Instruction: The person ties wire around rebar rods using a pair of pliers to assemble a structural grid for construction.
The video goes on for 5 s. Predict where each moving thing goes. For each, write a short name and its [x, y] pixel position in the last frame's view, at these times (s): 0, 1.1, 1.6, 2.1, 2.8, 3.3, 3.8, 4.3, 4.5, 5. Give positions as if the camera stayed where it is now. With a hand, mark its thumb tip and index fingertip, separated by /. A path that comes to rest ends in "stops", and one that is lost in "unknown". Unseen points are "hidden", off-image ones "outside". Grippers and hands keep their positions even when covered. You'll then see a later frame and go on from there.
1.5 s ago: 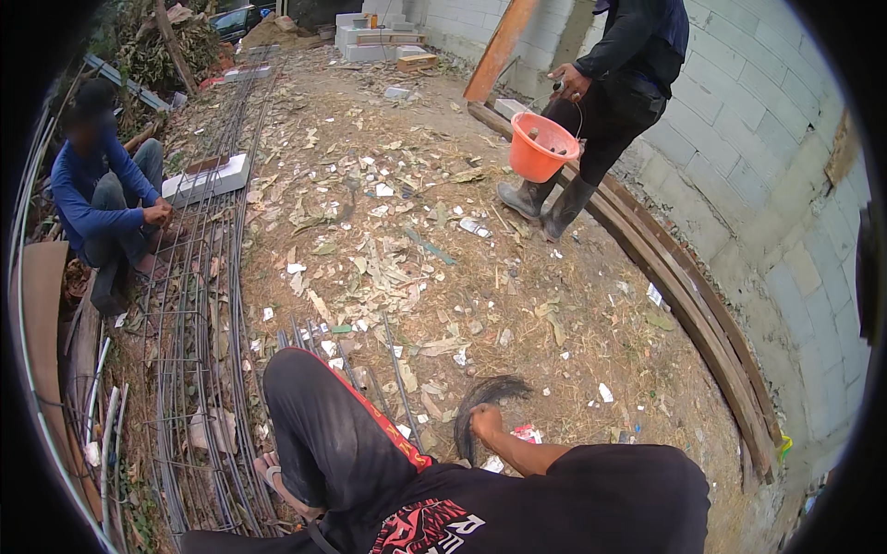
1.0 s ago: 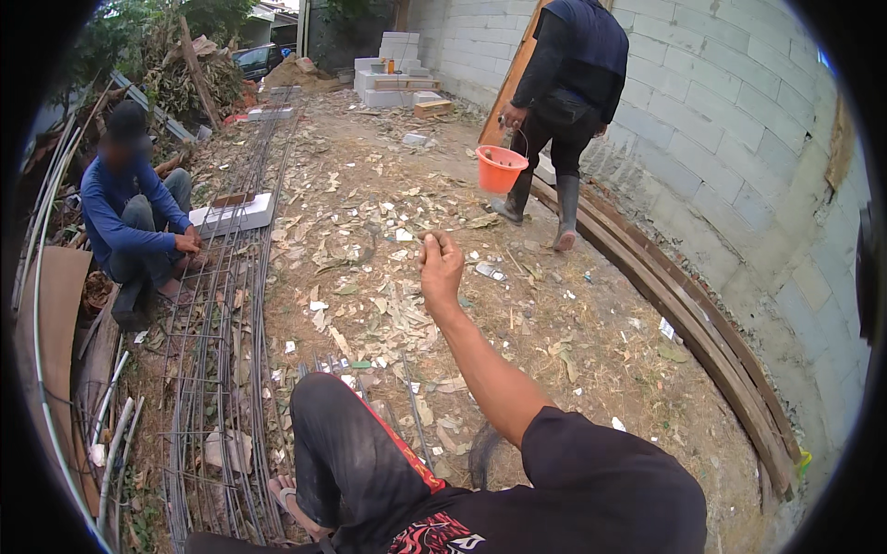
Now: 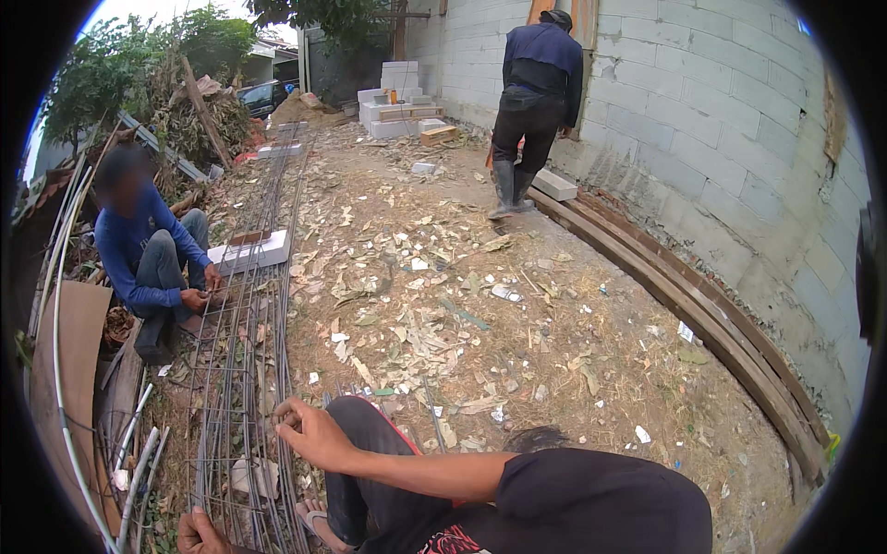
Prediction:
short piece of thin tie wire: [281, 420] [209, 542] [196, 521] [236, 502] [288, 455] [344, 410] [331, 398] [335, 405] [327, 423] [325, 427]
right hand: [274, 428]/[277, 416] [280, 500]/[255, 501] [204, 515]/[195, 504] [252, 503]/[247, 494] [300, 455]/[296, 445] [378, 391]/[376, 384] [362, 363]/[357, 358] [343, 380]/[338, 374] [342, 391]/[333, 385] [327, 416]/[327, 419]

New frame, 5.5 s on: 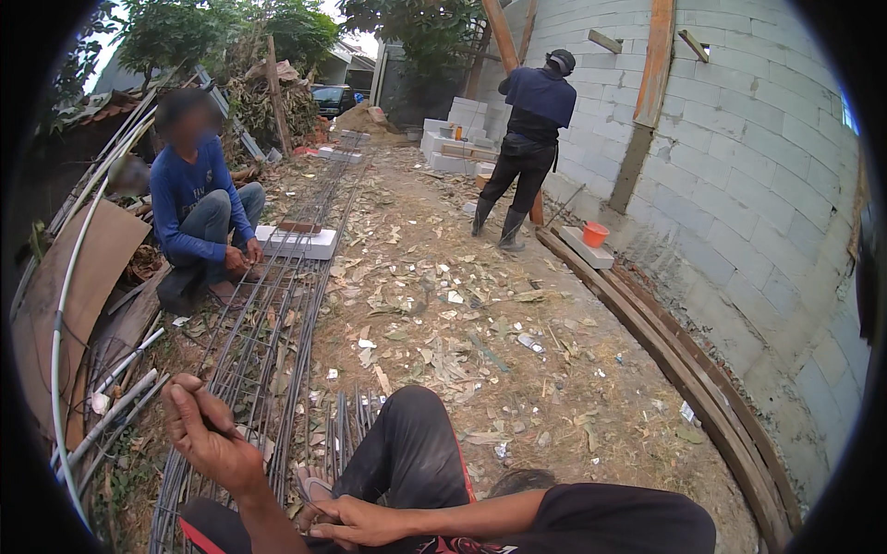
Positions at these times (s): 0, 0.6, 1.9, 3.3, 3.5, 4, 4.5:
short piece of thin tie wire: [177, 385] [98, 410] hidden hidden hidden hidden hidden
left hand: [177, 387]/[196, 383] [91, 415]/[98, 409] [133, 392]/[140, 381] [210, 365]/[218, 347] [178, 369]/[184, 350] [205, 365]/[224, 398] [211, 361]/[224, 395]
right hand: [316, 524]/[304, 513] [363, 500]/[363, 499] [419, 388]/[412, 352] [323, 469]/[313, 416] [343, 476]/[338, 462] [347, 508]/[347, 502] [364, 519]/[356, 508]

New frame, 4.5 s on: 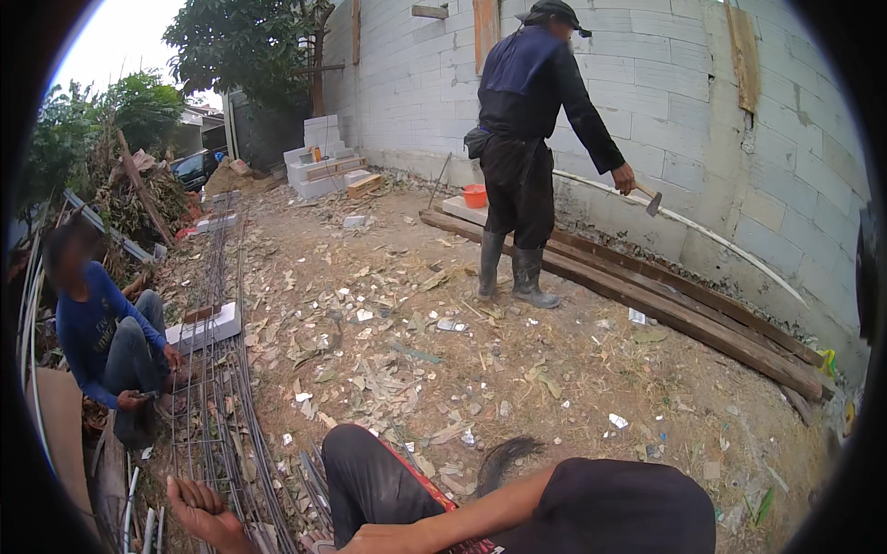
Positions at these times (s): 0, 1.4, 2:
left hand: [165, 477]/[189, 501] [119, 509]/[139, 527] [147, 517]/[166, 533]
right hand: outside [342, 510]/[343, 508] [321, 509]/[319, 511]

